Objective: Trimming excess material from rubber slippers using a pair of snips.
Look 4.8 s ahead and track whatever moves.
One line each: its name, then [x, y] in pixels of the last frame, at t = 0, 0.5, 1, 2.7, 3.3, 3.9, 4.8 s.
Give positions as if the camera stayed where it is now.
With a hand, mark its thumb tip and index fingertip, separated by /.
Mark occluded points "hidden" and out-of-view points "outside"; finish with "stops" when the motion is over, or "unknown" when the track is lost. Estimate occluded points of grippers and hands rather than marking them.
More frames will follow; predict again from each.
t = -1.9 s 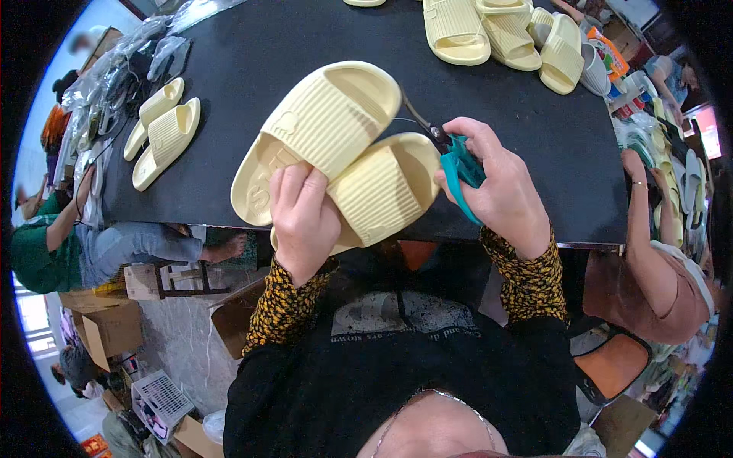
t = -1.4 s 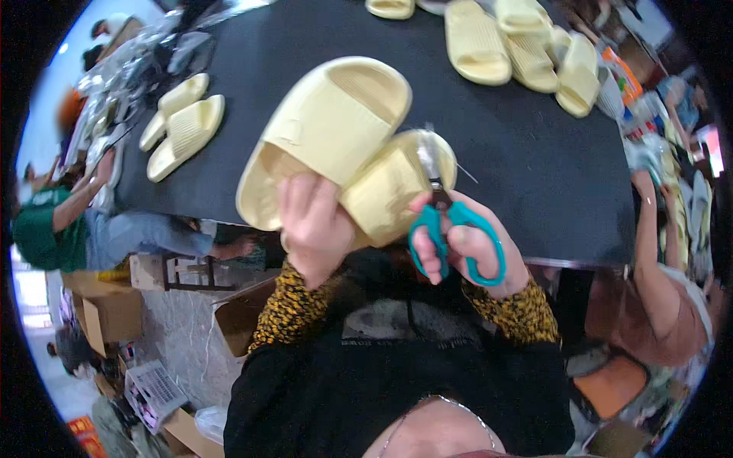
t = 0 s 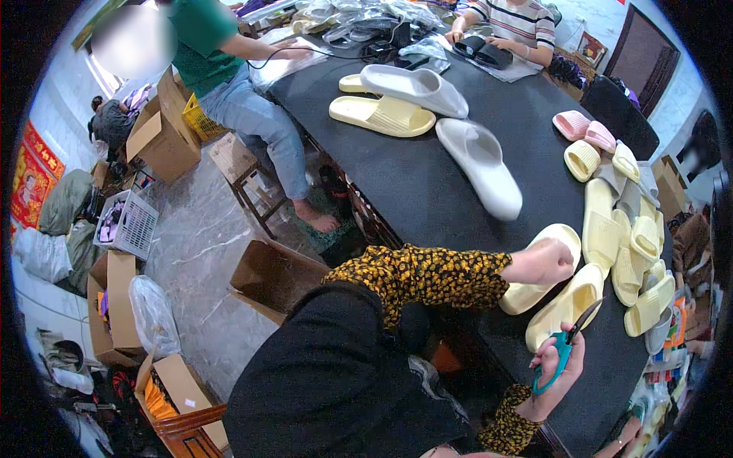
teal-handled snips: [560, 347] [575, 312] [579, 290] [642, 355] [577, 291] [541, 275] [545, 278]
pale yellow slipper: [541, 266] [539, 271] [542, 272] [618, 351] [613, 359] stops
pale yellow slipper: [565, 306] [558, 309] [560, 304] [616, 379] [627, 377] stops
light gray ribbed slipper: [479, 167] [479, 167] [479, 167] [479, 167] [479, 167] [471, 174] [453, 154]
light gray ribbed slipper: [415, 89] [415, 89] [415, 89] [415, 89] [415, 89] [415, 89] [411, 114]
left hand: [564, 273]/[560, 271] [555, 240]/[553, 228] [554, 244]/[552, 241] [548, 241]/[548, 240] [534, 200]/[539, 182] [455, 140]/[452, 131] [449, 124]/[448, 118]
right hand: [550, 344]/[563, 324] [570, 311]/[585, 295] [569, 291]/[591, 275] [643, 354]/[658, 344] [566, 291]/[583, 270] [530, 276]/[531, 263] [540, 273]/[542, 259]

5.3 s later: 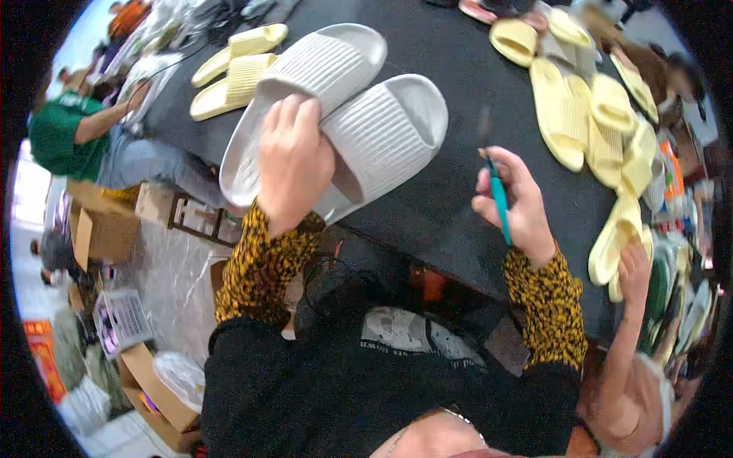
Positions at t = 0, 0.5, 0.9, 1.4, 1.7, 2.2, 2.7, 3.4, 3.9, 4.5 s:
teal-handled snips: [495, 183] [472, 200] [472, 200] [474, 198] [495, 177] [503, 177] [508, 175] [502, 178] [508, 177] [549, 171]
light gray ribbed slipper: [372, 147] [398, 169] [419, 175] [420, 176] [434, 198] [445, 216] [446, 215] [399, 144] [408, 148] [407, 229]
light gray ribbed slipper: [300, 105] [324, 121] [351, 118] [355, 116] [383, 119] [414, 128] [415, 127] [331, 77] [346, 76] [355, 134]
left hand: [312, 129]/[317, 109] [325, 162]/[328, 139] [339, 163]/[352, 136] [340, 162]/[356, 137] [351, 173]/[370, 150] [377, 188]/[399, 175] [376, 182]/[398, 168] [308, 138]/[317, 107] [319, 141]/[332, 111] [398, 166]/[405, 140]
right hand: [472, 203]/[485, 154] [462, 220]/[473, 182] [464, 217]/[475, 182] [467, 209]/[478, 180] [484, 190]/[499, 159] [494, 187]/[508, 156] [498, 182]/[512, 156] [486, 194]/[498, 162] [496, 191]/[507, 164] [536, 163]/[541, 145]

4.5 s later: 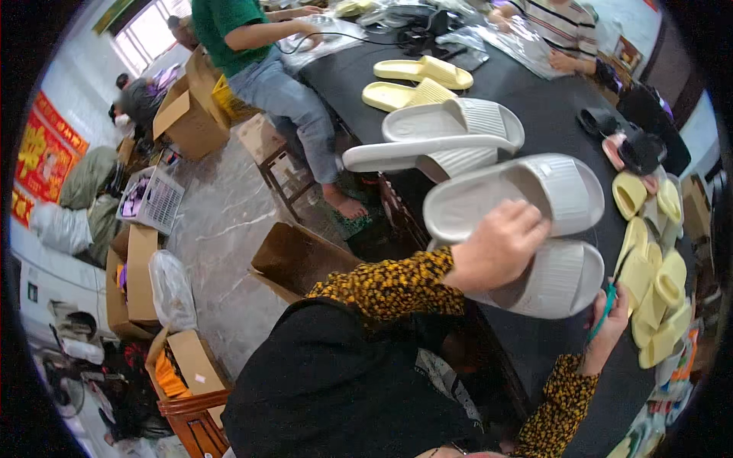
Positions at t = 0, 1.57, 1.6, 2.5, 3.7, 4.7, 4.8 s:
teal-handled snips: [606, 303] [560, 345] [561, 345] [567, 364] [591, 302] [649, 359] [657, 370]
light gray ribbed slipper: [538, 278] [509, 325] [508, 326] [540, 332] [534, 366] [592, 413] [606, 416]
light gray ribbed slipper: [515, 200] [498, 252] [498, 253] [522, 260] [530, 307] [607, 358] [627, 363]
left hand: [523, 240]/[539, 225] [539, 272]/[539, 264] [539, 272]/[539, 264] [565, 265]/[565, 262] [490, 209]/[490, 209] stops
right hand: [601, 292]/[609, 280] [557, 337]/[578, 326] [556, 337]/[577, 327] [563, 360]/[582, 345] [587, 305]/[605, 291] [649, 361]/[666, 350] [660, 372]/[673, 366]

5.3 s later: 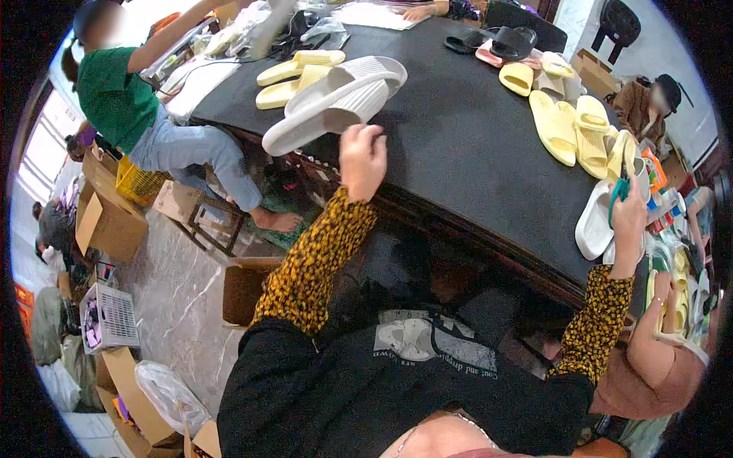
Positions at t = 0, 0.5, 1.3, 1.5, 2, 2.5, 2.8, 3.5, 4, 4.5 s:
teal-handled snips: [621, 189] [544, 201] [545, 206] [546, 207] [547, 162] [470, 69] [452, 66] [566, 58] [572, 190] [565, 208]
light gray ribbed slipper: [624, 235] [631, 250] stops
light gray ribbed slipper: [597, 218] [611, 219] stops
light gray ribbed slipper: [330, 114] [338, 104] [390, 141] [396, 150] [402, 143] [386, 167] [378, 161] [383, 121] [378, 107] [395, 110]
light gray ribbed slipper: hidden [397, 78] [397, 78] [397, 78] [397, 78] [397, 78] [388, 85] [484, 46] [517, 203] [510, 214]
light gray ribbed slipper: hidden hidden [349, 54] [349, 54] [349, 54] [349, 54] [349, 54] [475, 77] [501, 132] [504, 139]
left hand: [382, 138]/[379, 131] [362, 134]/[351, 129] [383, 122]/[389, 121] [388, 123]/[396, 124] [409, 135]/[410, 135] [435, 188]/[413, 170] [432, 186]/[410, 173] [401, 135]/[391, 131] [390, 107]/[370, 103] [498, 157]/[508, 143]
right hand: [617, 185]/[630, 174] [536, 199]/[548, 184] [534, 206]/[548, 192] [535, 206]/[549, 192] [530, 163]/[538, 148] [459, 70]/[470, 58] [438, 65]/[446, 67] [546, 46]/[546, 50] [560, 185]/[567, 176] [554, 204]/[560, 197]

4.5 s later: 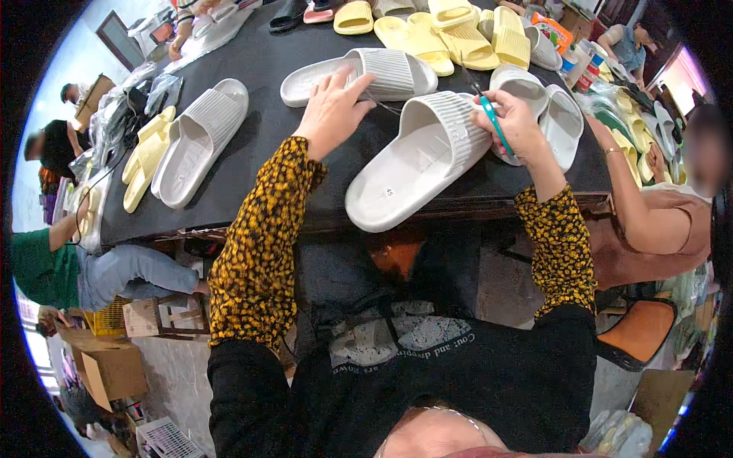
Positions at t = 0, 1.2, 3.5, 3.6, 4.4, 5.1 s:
teal-handled snips: [488, 112] [452, 145] [469, 147] [470, 149] [495, 169] [488, 174]
light gray ribbed slipper: [419, 160] [399, 151] [399, 151] [399, 151] [399, 151] [388, 164]
light gray ribbed slipper: [360, 76] [319, 134] [319, 134] [319, 134] [329, 117] [308, 148]
left hand: [366, 99]/[370, 75] [325, 155]/[335, 160] [250, 331]/[247, 329] [251, 319]/[249, 319] [388, 114]/[359, 106] [338, 175]/[335, 157]
right hand: [471, 115]/[474, 103] [437, 152]/[422, 137] [458, 151]/[445, 141] [458, 154]/[446, 144] [489, 178]/[478, 166] [477, 193]/[474, 155]

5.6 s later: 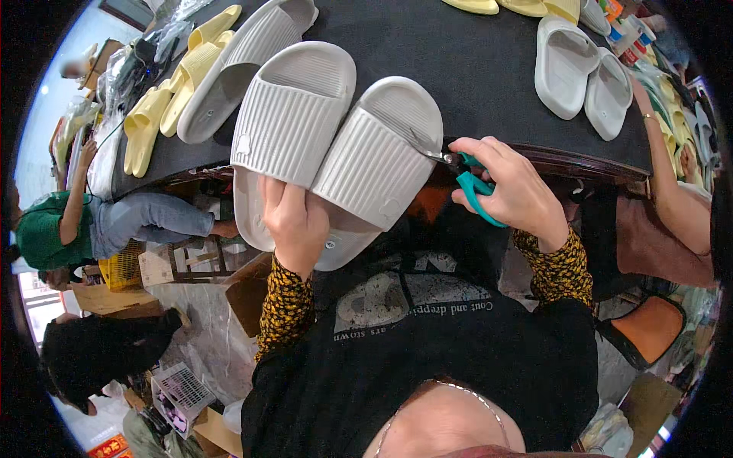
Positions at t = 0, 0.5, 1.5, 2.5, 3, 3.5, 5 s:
teal-handled snips: [464, 172] [466, 165] [453, 129] [552, 90] [628, 128] [613, 129] [580, 135]
light gray ribbed slipper: [372, 169] [383, 176] [415, 194] [459, 183] [494, 131] [499, 97] [507, 74]
light gray ribbed slipper: [290, 137] [305, 138] [339, 136] [373, 129] [347, 31] [339, 63] [358, 62]
left hand: [304, 190]/[306, 157] [321, 197]/[326, 165] [350, 202]/[367, 175] [425, 184]/[422, 122] [401, 27]/[368, 8] [330, 90]/[313, 79] [412, 149]/[394, 137]
right hand: [466, 193]/[460, 146] [463, 184]/[460, 145] [449, 140]/[448, 106] [541, 103]/[529, 67] [577, 149]/[554, 110] [608, 118]/[600, 95] [632, 54]/[620, 43]

